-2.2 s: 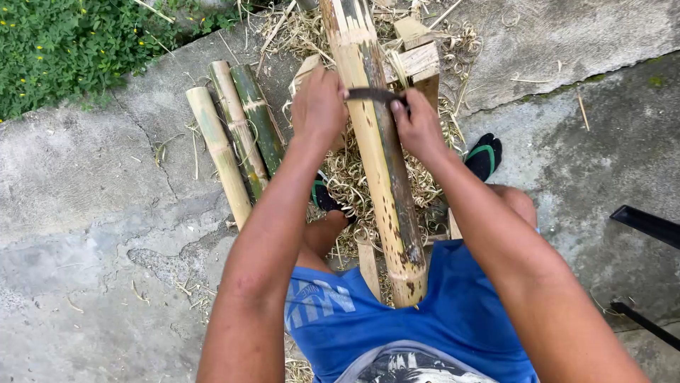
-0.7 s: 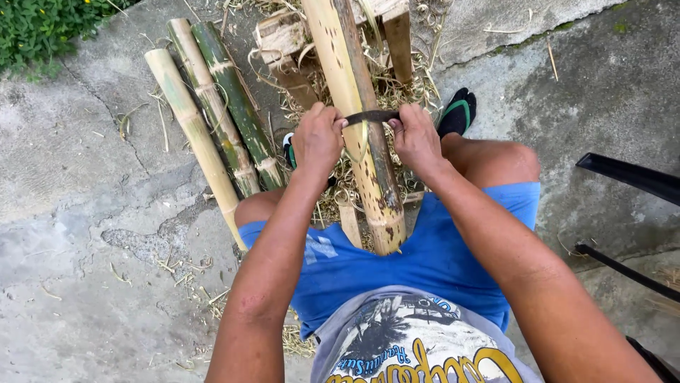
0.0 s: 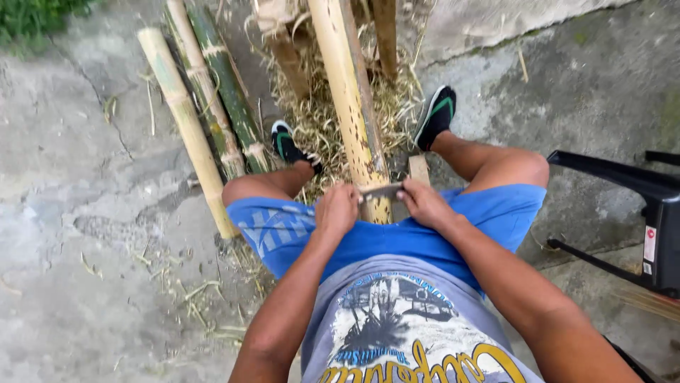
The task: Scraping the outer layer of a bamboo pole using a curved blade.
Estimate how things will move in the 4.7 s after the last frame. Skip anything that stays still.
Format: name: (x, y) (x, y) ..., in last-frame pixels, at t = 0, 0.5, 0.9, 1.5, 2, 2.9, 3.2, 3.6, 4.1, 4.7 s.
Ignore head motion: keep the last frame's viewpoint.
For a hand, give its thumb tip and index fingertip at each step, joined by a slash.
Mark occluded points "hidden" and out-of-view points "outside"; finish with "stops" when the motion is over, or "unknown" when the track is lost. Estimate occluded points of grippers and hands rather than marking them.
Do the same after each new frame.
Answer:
curved sickle blade: (385, 191) (417, 87) (404, 32) outside (411, 2) outside outside (353, 54) (349, 43) outside
long partly scraped bamboo pole: (347, 74) (347, 74) (336, 56) (321, 24) (319, 10) (335, 32) stops
left hand: (355, 187)/(351, 191) (343, 101)/(316, 84) (367, 112)/(319, 91) (288, 10)/outside outside outside outside (315, 54)/(314, 63) (317, 47)/(318, 55) outside
right hand: (401, 192)/(406, 189) (434, 113)/(424, 127) (416, 62)/(412, 75) (426, 31)/(409, 50) (436, 29)/(417, 48) outside outside (372, 55)/(387, 64) (371, 39)/(388, 45) outside

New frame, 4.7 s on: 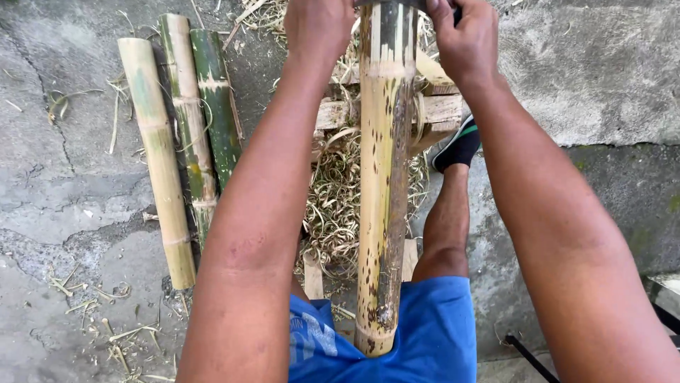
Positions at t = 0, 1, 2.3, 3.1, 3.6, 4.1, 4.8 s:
curved sickle blade: (402, 2) (404, 55) (397, 38) (394, 141) (409, 22) (411, 68) (399, 240)
left hand: outside/(341, 7) (360, 57)/(355, 69) (354, 41)/(348, 51) (348, 149)/(350, 158) (360, 16)/(355, 23) (362, 67)/(357, 76) (356, 247)/(355, 255)
right hand: outside/(437, 14) (434, 58)/(441, 82) (429, 40)/(439, 68) (419, 141)/(438, 161) (438, 30)/(444, 57) (436, 73)/(443, 93) (424, 239)/(431, 243)

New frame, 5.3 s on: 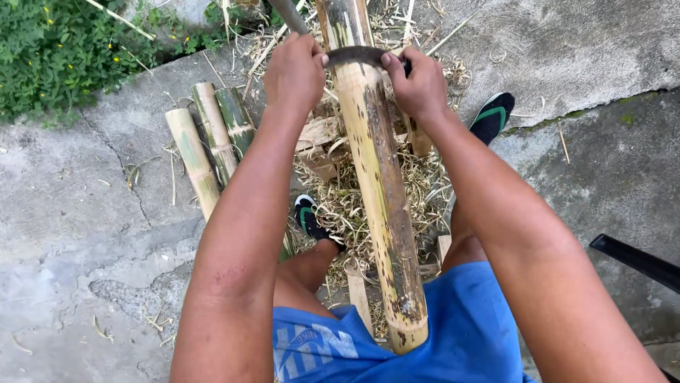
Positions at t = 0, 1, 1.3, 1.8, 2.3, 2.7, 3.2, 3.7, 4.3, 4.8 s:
curved sickle blade: (363, 54) (382, 126) (400, 225) (400, 217) (361, 87) (375, 156) (393, 281) (395, 282) (356, 129) (373, 226)
left hand: (325, 56)/(318, 67) (338, 134)/(334, 142) (358, 232)/(356, 235) (362, 229)/(360, 234) (323, 93)/(318, 102) (338, 161)/(335, 168) (355, 284)/(355, 286) (356, 291)/(357, 292) (318, 133)/(317, 139) (338, 231)/(335, 236)
right hand: (387, 56)/(395, 75) (403, 126)/(415, 134) (420, 225)/(434, 229) (424, 215)/(435, 214) (386, 86)/(405, 100) (395, 157)/(417, 161) (412, 277)/(427, 276) (415, 281)/(430, 281) (377, 130)/(401, 133) (393, 228)/(417, 230)

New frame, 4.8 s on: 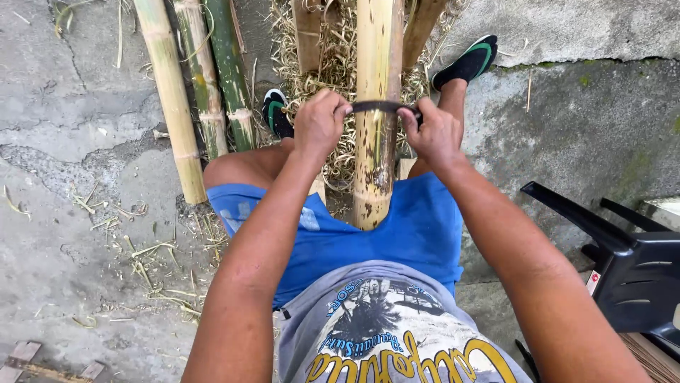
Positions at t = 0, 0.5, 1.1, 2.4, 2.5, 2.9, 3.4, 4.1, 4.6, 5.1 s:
curved sickle blade: (380, 105) (376, 190) (388, 49) (378, 104) (374, 114) (376, 179) (376, 158) (373, 191) (393, 116) (402, 120)
left hand: (346, 105)/(341, 111) (349, 195)/(345, 196) (356, 48)/(346, 52) (349, 101)/(344, 105) (345, 112)/(342, 117) (349, 179)/(345, 180) (346, 157)/(343, 159) (345, 190)/(344, 191) (369, 209)/(371, 198) (283, 146)/(293, 148)
right hand: (399, 111)/(420, 117) (398, 193)/(406, 195) (406, 52)/(425, 61) (393, 108)/(413, 116) (391, 117)/(413, 125) (389, 183)/(407, 185) (392, 160)/(407, 163) (389, 193)/(402, 193) (420, 136)/(419, 154) (430, 143)/(425, 158)

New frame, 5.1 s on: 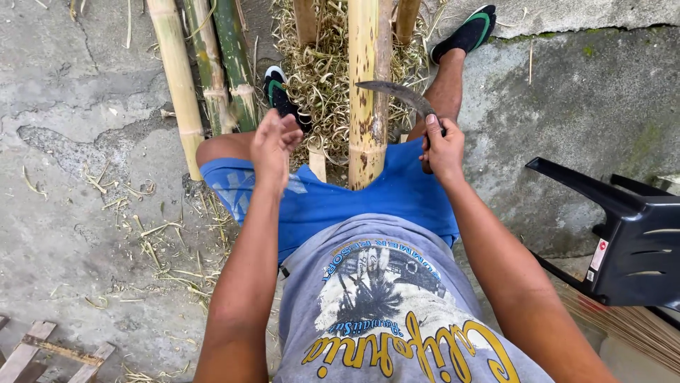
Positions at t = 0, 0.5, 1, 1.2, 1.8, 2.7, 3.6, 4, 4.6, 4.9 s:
curved sickle blade: (404, 94) (409, 77) (386, 53) (385, 13) outside (387, 162) outside outside (405, 45) (395, 95)
left hand: (283, 120)/(294, 122) (365, 181)/(363, 181) (359, 38)/(350, 23) (356, 3)/(356, 5) outside (361, 165)/(360, 166) outside outside (377, 38)/(373, 36) (372, 89)/(368, 89)
right hand: (431, 117)/(427, 133) (437, 103)/(431, 120) (401, 66)/(405, 81) (403, 26)/(407, 45) outside/(416, 9) (399, 166)/(408, 166) outside outside (414, 52)/(426, 64) (405, 101)/(418, 109)

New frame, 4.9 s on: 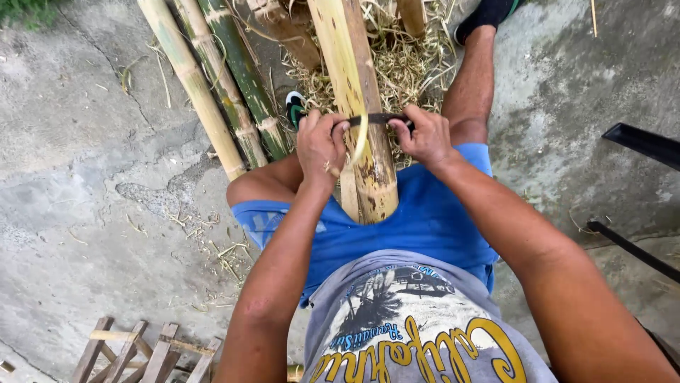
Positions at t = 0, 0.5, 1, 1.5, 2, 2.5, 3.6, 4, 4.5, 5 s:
curved sickle blade: (375, 118) (377, 182) (374, 123) (376, 190) (377, 146) (376, 175) (377, 179) (377, 165) (406, 101) (412, 116)
left hand: (344, 122)/(341, 122) (349, 190)/(347, 189) (346, 126)/(336, 129) (353, 194)/(346, 196) (352, 151)/(348, 152) (352, 174)/(350, 175) (352, 186)/(351, 184) (353, 176)/(349, 174) (373, 192)/(358, 164) (390, 186)/(381, 189)
right hand: (390, 120)/(408, 123) (393, 184)/(407, 179) (391, 125)/(407, 126) (396, 183)/(402, 178) (398, 148)/(401, 148) (397, 167)/(403, 166) (395, 179)/(405, 178) (397, 166)/(407, 165) (432, 128)/(430, 139) (442, 140)/(438, 152)

